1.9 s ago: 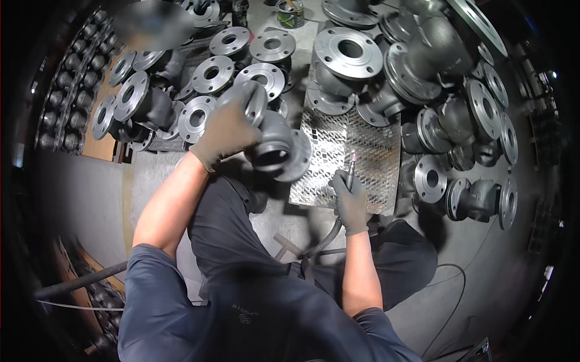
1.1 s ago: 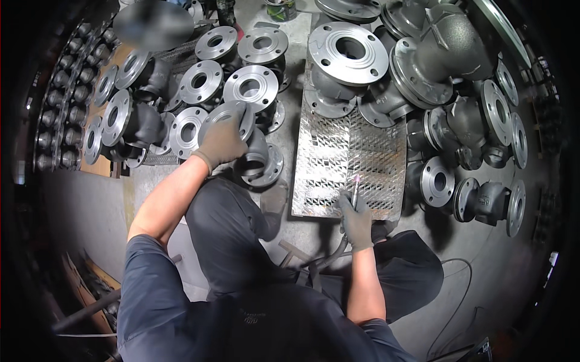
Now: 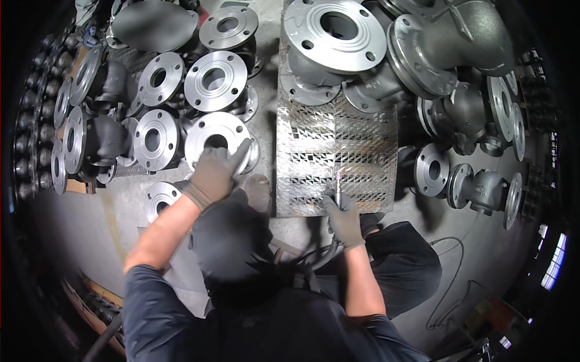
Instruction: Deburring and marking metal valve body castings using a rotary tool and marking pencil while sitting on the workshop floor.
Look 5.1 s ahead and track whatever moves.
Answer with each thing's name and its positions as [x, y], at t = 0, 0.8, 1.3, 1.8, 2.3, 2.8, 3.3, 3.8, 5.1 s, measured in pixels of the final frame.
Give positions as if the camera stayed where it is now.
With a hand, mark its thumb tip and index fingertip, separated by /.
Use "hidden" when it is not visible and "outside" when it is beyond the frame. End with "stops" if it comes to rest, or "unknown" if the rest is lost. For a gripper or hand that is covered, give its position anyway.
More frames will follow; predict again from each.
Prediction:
flanged metal valve body casting: [221, 145] [238, 167] stops
flanged metal valve body casting: [460, 38] [460, 38] [460, 29] [452, 185] [346, 191] [320, 194] [323, 200] [328, 207] [337, 210]
pencil rotary grinder with pink tip and hose: [339, 193] [361, 203] [379, 193] [412, 189] [376, 193] [385, 209] [388, 215] [393, 211] [375, 192]
left hand: [232, 174]/[246, 141] [326, 54]/outside unknown
right hand: [325, 198]/[324, 200] [348, 208]/[345, 200] [371, 195]/[363, 191] [393, 190]/[398, 174] [367, 194]/[368, 192] [371, 211]/[377, 206] [374, 213]/[377, 210] [384, 213]/[390, 202] [377, 195]/[375, 179]

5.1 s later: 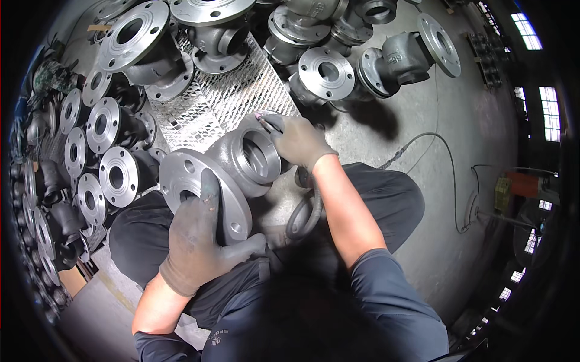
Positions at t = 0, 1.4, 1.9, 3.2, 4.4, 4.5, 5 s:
flanged metal valve body casting: [234, 167] [237, 172] [237, 172] [207, 187] [206, 187] [204, 184] [184, 149]
pencil rotary grinder with pink tip and hose: [271, 129] [251, 192] [249, 191] [273, 157] [270, 155] [269, 153] [280, 151]
left hand: [252, 242]/[206, 170] [246, 229]/[203, 174] [247, 231]/[203, 171] [183, 205]/[134, 161] [199, 239]/[172, 183] [195, 231]/[164, 172] [167, 168]/[122, 119]
right hand: [273, 130]/[266, 117] [257, 206]/[247, 173] [257, 207]/[247, 174] [261, 158]/[259, 162] [271, 159]/[266, 143] [270, 160]/[264, 145] [281, 159]/[282, 137]

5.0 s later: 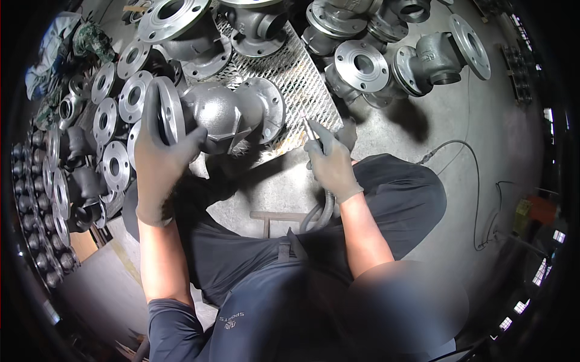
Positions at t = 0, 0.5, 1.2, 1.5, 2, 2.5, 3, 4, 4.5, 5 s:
flanged metal valve body casting: [217, 118] [219, 116] [214, 126] [216, 125] [213, 126] [212, 126] [215, 125] [210, 122] [196, 128] [188, 133]
pencil rotary grinder with pink tip and hose: [312, 135] [294, 147] [280, 134] [284, 136] [283, 140] [271, 131] [276, 130] [274, 127] [282, 124] [285, 123]
left hand: [198, 133]/[158, 85] [191, 142]/[154, 86] [204, 145]/[153, 104] [205, 144]/[154, 103] [199, 146]/[155, 103] [192, 145]/[148, 104] [201, 144]/[157, 98] [193, 141]/[147, 101] [222, 142]/[169, 105] [226, 134]/[172, 99]
right hand: [312, 143]/[315, 122] [294, 154]/[294, 131] [283, 143]/[278, 123] [285, 145]/[283, 124] [287, 150]/[283, 132] [274, 140]/[270, 118] [281, 138]/[271, 120] [275, 134]/[269, 119] [288, 134]/[279, 116] [289, 132]/[279, 109]

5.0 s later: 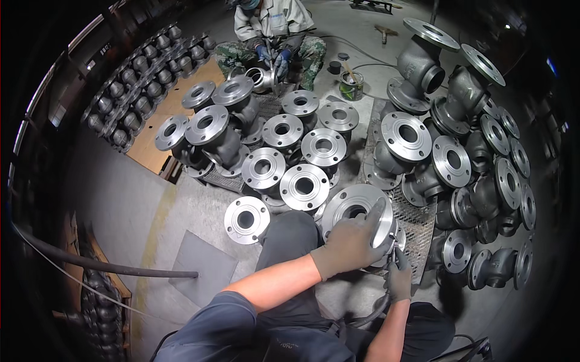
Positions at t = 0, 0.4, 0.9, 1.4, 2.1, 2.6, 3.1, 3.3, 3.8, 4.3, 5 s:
pencil rotary grinder with pink tip and hose: [393, 257] [393, 254] [392, 255] [392, 253] [406, 262] [408, 262] [408, 262] [408, 263] [402, 255] [405, 250] [383, 251]
left hand: [387, 244]/[378, 197] [385, 244]/[375, 194] [384, 243]/[375, 196] [377, 244]/[368, 196] [360, 267]/[382, 218] [356, 264]/[375, 214] [365, 266]/[381, 214] [365, 269]/[379, 217] [342, 247]/[358, 203] [333, 250]/[339, 201] [330, 248]/[345, 194]
right hand: [392, 264]/[396, 245] [392, 263]/[396, 246] [392, 264]/[396, 247] [389, 262]/[394, 244] [398, 269]/[407, 252] [398, 266]/[408, 254] [397, 259]/[409, 256] [397, 261]/[407, 258] [392, 256]/[395, 255] [404, 258]/[413, 248] [381, 258]/[386, 243]

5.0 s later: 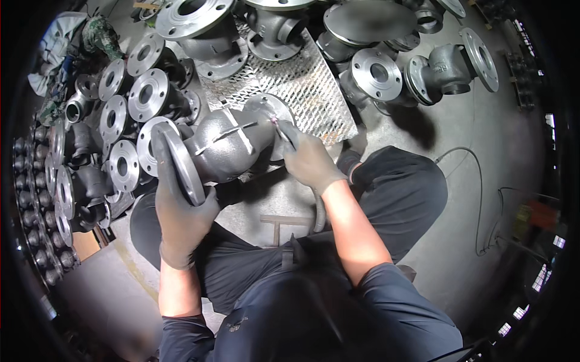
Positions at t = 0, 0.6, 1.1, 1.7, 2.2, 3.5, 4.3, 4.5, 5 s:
pencil rotary grinder with pink tip and hose: [284, 134] [309, 132] [318, 125] [310, 135] [290, 133] [310, 152] [273, 147] stops
left hand: [204, 193]/[160, 134] [233, 180]/[182, 132] [248, 191]/[226, 131] [230, 198]/[206, 145] [216, 200]/[189, 158] [210, 197]/[159, 144] unknown
right hand: [286, 145]/[280, 124] [310, 143]/[305, 118] [321, 141]/[316, 113] [312, 151]/[309, 122] [302, 145]/[283, 112] [316, 167]/[310, 143] [285, 161]/[279, 134] [281, 161]/[277, 135] [276, 165]/[275, 137]

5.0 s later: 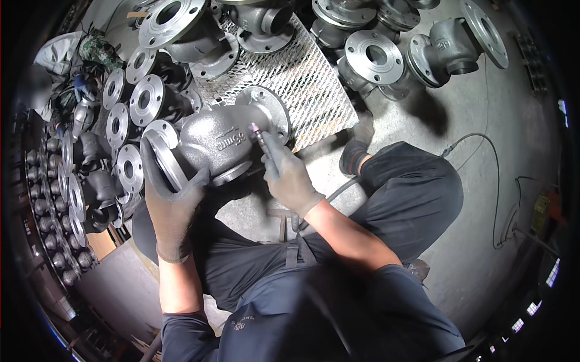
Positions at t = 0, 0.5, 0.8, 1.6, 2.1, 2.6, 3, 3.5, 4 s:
flanged metal valve body casting: [217, 141] [217, 140] [221, 139] [222, 138] [212, 157] stops
pencil rotary grinder with pink tip and hose: [264, 145] [263, 146] [280, 146] [297, 134] [277, 150] [258, 148] [259, 148] [259, 151] [270, 148]
left hand: [202, 174]/[150, 139] [205, 171]/[150, 137] [219, 182]/[155, 132] [222, 196]/[173, 146] [180, 179]/[145, 143] [179, 185]/[145, 143] [178, 183]/[146, 144] [178, 181]/[145, 143] [192, 183]/[148, 141]
right hand: [268, 160]/[265, 131] [267, 163]/[268, 134] [284, 159]/[282, 131] [300, 144]/[296, 124] [285, 163]/[276, 134] [271, 160]/[254, 135] [270, 165]/[251, 137] [272, 167]/[259, 140] [277, 159]/[265, 132]

